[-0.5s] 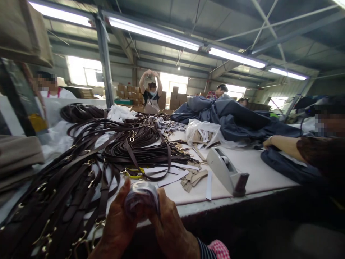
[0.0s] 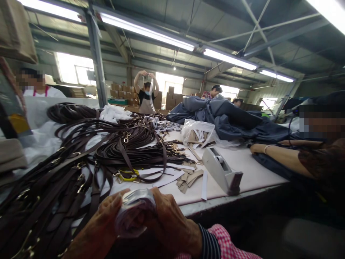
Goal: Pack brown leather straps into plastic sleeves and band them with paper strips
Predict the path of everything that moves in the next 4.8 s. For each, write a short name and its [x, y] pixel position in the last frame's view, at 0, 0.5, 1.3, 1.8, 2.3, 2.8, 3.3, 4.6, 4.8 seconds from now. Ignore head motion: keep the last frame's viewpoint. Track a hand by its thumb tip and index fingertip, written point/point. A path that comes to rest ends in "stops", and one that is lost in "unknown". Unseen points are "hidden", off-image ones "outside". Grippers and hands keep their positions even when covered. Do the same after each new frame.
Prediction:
brown leather strap in plastic sleeve: [135, 212] [134, 208] [140, 204] [145, 195] [147, 189] [136, 200] [147, 199] [137, 198] [137, 198]
white paper strip: [204, 185] [204, 185] [204, 185] [204, 185] [206, 191] [208, 198] [187, 218] [153, 205] [156, 207]
right hand: [143, 214]/[145, 209] [148, 204]/[144, 200] [148, 210]/[146, 200] [156, 197]/[150, 197] [180, 182]/[175, 181] [213, 200]/[206, 199] [182, 204]/[189, 217] [163, 204]/[160, 198] [167, 211]/[160, 203]

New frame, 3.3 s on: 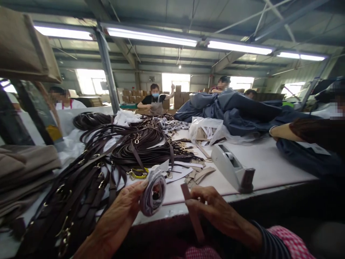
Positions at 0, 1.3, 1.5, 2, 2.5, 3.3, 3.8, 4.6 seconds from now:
brown leather strap in plastic sleeve: [154, 193] [145, 192] [145, 192] [158, 187] [154, 194] [149, 190] [151, 192] [144, 195]
white paper strip: [192, 212] [158, 199] [160, 201] [161, 185] [156, 189] [151, 188] [153, 192] hidden
left hand: [152, 180]/[159, 182] [148, 181]/[149, 191] [147, 180]/[148, 191] [156, 191]/[158, 195] [154, 186]/[158, 184] [154, 187]/[151, 178] [155, 198]/[159, 193] [153, 194]/[152, 197]
right hand: [187, 199]/[195, 212] [168, 198]/[166, 193] [173, 205]/[166, 198] [164, 197]/[157, 200] [160, 190]/[160, 196] [149, 192]/[157, 193] [157, 189]/[157, 193] [153, 191]/[149, 193]

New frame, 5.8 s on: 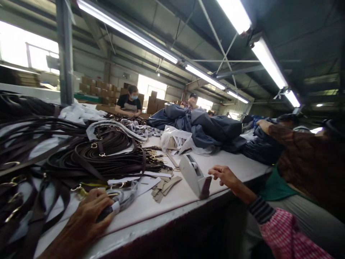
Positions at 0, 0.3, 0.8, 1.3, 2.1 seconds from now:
brown leather strap in plastic sleeve: [114, 203] [114, 202] [108, 191] [106, 187] [101, 190]
white paper strip: [115, 207] [115, 205] [107, 194] [104, 191] [101, 192]
piece of clear tape: hidden hidden [212, 190] [185, 193] [106, 193]
left hand: [117, 210]/[114, 210] [115, 209]/[114, 204] [106, 194]/[103, 194] [105, 192]/[103, 194] [103, 193]/[101, 195]
right hand: [208, 171]/[209, 176] [208, 176]/[207, 178] [212, 184]/[214, 187] [177, 197]/[182, 204] [103, 191]/[114, 198]

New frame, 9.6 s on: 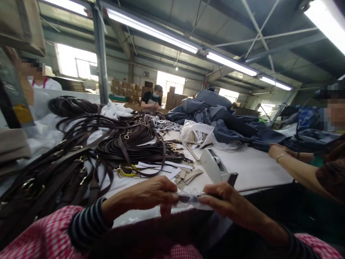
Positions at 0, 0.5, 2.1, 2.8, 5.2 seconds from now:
brown leather strap in plastic sleeve: [189, 199] [188, 202] [191, 214] [185, 207] [192, 210]
left hand: [186, 201]/[170, 211] [173, 188]/[157, 194] [178, 184]/[165, 191] [163, 205]/[159, 210] unknown
right hand: [197, 197]/[216, 205] [206, 215]/[217, 227] [211, 228]/[206, 232] [204, 202]/[219, 213] [217, 201]/[216, 207]

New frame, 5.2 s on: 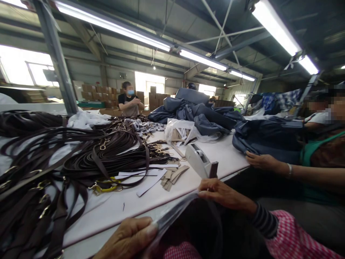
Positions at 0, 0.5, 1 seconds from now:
brown leather strap in plastic sleeve: [178, 210] [165, 183] [178, 198]
right hand: [200, 194]/[201, 200] [168, 207]/[157, 216] [184, 184]/[182, 175]

